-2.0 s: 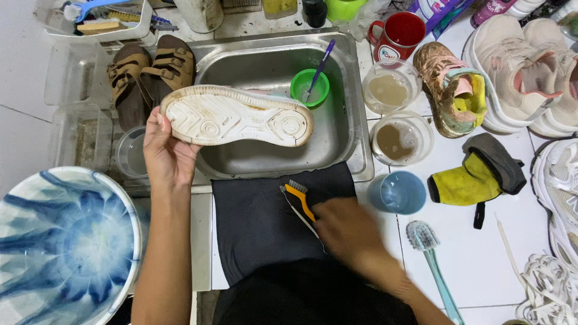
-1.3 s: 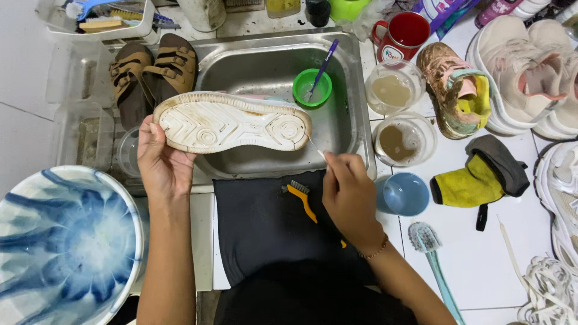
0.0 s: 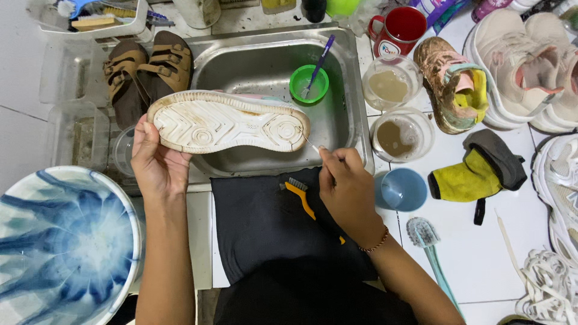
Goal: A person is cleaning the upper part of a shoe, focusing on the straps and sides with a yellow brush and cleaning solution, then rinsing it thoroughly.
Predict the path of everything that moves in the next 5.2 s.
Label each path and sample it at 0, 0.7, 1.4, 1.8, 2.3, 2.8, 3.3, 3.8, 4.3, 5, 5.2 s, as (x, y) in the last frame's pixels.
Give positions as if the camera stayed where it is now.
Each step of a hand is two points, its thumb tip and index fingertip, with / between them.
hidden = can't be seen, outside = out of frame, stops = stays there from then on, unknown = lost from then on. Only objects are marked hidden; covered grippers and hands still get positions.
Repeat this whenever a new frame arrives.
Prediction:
thin metal pick with white handle: (319, 151) (307, 156) (305, 155) (305, 156) (304, 158) (305, 156) (307, 151) (308, 148) (305, 148) (303, 153) (305, 155)
left hand: (145, 123)/(151, 116) (143, 125)/(147, 118) (149, 125)/(151, 118) (143, 126)/(144, 118) (144, 126)/(143, 118) (143, 125)/(145, 117) (143, 129)/(142, 120) (143, 134)/(139, 125) (139, 130)/(138, 121) (137, 132)/(137, 124) (140, 132)/(142, 125)
right hand: (327, 163)/(320, 151) (320, 169)/(310, 156) (321, 166)/(309, 156) (318, 165)/(309, 156) (317, 168)/(308, 159) (316, 164)/(309, 154) (316, 164)/(310, 154) (318, 162)/(312, 153) (313, 162)/(307, 151) (312, 169)/(303, 154) (315, 165)/(308, 153)

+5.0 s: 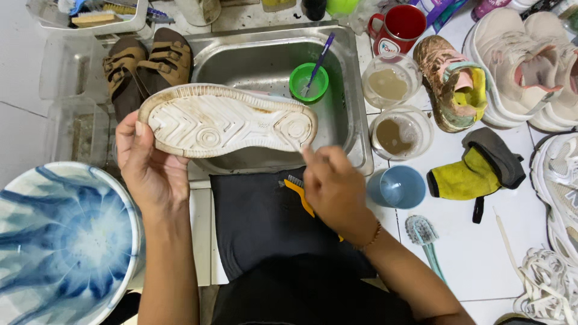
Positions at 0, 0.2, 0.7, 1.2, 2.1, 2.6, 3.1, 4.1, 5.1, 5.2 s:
small pink and mint sneaker with white sole: (228, 120) (230, 123) (214, 120) (215, 122) (209, 117) (210, 113) (255, 133) (224, 155) (254, 116) (249, 116)
thin metal pick with white handle: (303, 149) (304, 151) (317, 160) (318, 161) (317, 154) (314, 163) (315, 162) (328, 195) stops
blue plastic cup: (397, 187) (397, 187) (397, 187) (397, 187) (397, 187) (397, 187) (397, 187) (385, 189) (185, 67) (190, 64)
left hand: (137, 126)/(137, 118) (140, 126)/(141, 120) (125, 129)/(122, 122) (128, 130)/(126, 122) (118, 131)/(119, 117) (125, 132)/(120, 121) (210, 147)/(195, 129) (189, 172)/(173, 158) (231, 109)/(220, 107) (225, 109)/(212, 106)
right hand: (311, 165)/(302, 150) (315, 161)/(307, 149) (333, 170)/(321, 159) (334, 173)/(322, 161) (333, 168)/(321, 155) (325, 176)/(318, 162) (314, 133)/(300, 146) (398, 188)/(390, 187) (202, 70)/(205, 71) (213, 65)/(208, 67)

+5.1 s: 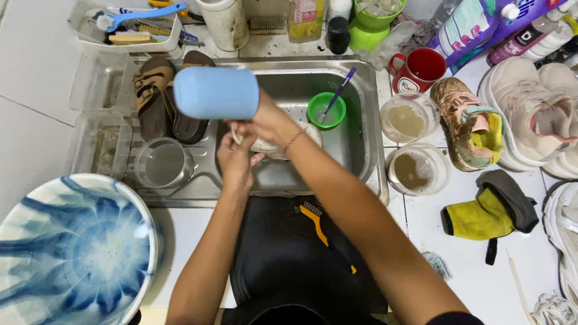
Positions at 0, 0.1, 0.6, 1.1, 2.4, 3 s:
small pink and mint sneaker with white sole: (274, 141) (270, 141) (272, 139) (254, 133) (241, 166) (267, 163)
thin metal pick with white handle: (338, 219) (338, 219) (338, 219) (338, 219) (361, 223) (360, 239)
blue plastic cup: (216, 93) (222, 91) (261, 94) (417, 238) (424, 244) (424, 244)
yellow and black brush: (324, 239) (324, 239) (324, 239) (324, 239) (356, 236) (352, 241)
left hand: (253, 133)/(242, 130) (248, 134)/(235, 129) (249, 131)/(234, 121) (255, 166)/(259, 136) (187, 188)/(188, 174) (199, 130)/(204, 115)
right hand: (230, 95)/(231, 96) (240, 92)/(235, 93) (283, 82)/(278, 84) (424, 219)/(415, 214) (359, 245)/(366, 230) (286, 193)/(311, 159)

